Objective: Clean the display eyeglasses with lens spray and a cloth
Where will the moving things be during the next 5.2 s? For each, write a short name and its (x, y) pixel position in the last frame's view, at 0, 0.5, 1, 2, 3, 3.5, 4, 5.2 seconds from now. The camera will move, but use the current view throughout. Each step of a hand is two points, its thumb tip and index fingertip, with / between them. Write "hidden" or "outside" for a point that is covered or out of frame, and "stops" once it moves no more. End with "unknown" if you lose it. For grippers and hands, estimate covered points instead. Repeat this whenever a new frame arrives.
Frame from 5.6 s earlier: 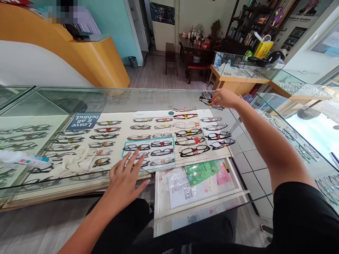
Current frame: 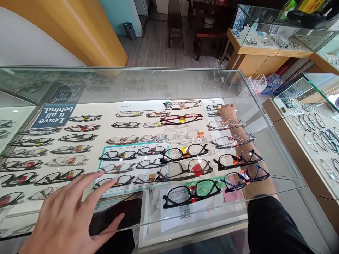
left hand: (118, 211)/(114, 173) (119, 208)/(116, 174) (122, 203)/(119, 174) (125, 202)/(123, 172) (126, 202)/(121, 173) (122, 201)/(119, 174) (120, 202)/(120, 175) (119, 203)/(117, 176)
right hand: (221, 111)/(219, 115) (210, 119)/(208, 119) (186, 213)/(183, 210) (231, 123)/(228, 119) (204, 201)/(201, 191) unknown

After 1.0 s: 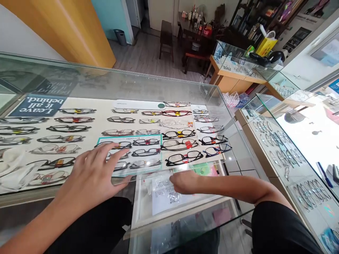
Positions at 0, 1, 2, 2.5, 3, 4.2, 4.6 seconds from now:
left hand: (128, 170)/(126, 150) (129, 171)/(129, 149) (132, 169)/(129, 148) (129, 169)/(126, 149) (126, 170)/(131, 147) (126, 170)/(132, 144) (127, 169)/(128, 147)
right hand: (176, 188)/(173, 187) (210, 119)/(208, 117) (190, 177)/(188, 172) unknown

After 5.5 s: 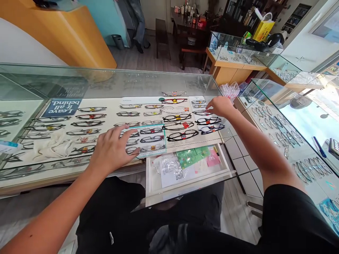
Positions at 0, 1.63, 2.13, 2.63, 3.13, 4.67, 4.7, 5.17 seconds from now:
right hand: (207, 111)/(207, 109) (203, 118)/(204, 118) unknown

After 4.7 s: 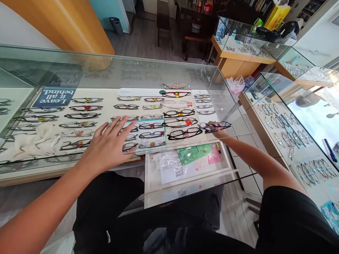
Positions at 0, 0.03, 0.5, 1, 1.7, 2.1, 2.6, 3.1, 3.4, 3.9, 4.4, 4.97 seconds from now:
blue-framed eyeglasses: (218, 127) (218, 127) (218, 127) (218, 127) (215, 127) (203, 147) (203, 154) (210, 124) stops
left hand: (135, 144)/(135, 121) (135, 144)/(135, 121) (135, 146)/(135, 121) (135, 145)/(135, 119) (136, 144)/(135, 122) (136, 144)/(135, 121) (135, 144)/(134, 121) (134, 144)/(134, 122) (134, 144)/(134, 123) (134, 144)/(134, 123) (137, 152)/(135, 122) (135, 153)/(135, 124)

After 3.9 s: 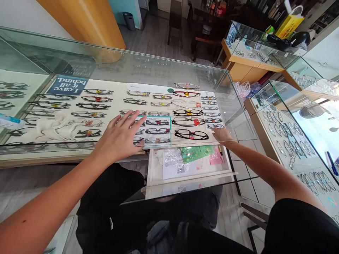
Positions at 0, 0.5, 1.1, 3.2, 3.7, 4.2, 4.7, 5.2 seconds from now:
left hand: (143, 138)/(145, 117) (145, 145)/(146, 117) (144, 147)/(145, 119) (139, 146)/(144, 120) (139, 145)/(144, 120) (141, 143)/(144, 118) stops
right hand: (214, 132)/(214, 131) (187, 174)/(188, 172) (191, 86)/(190, 83) unknown

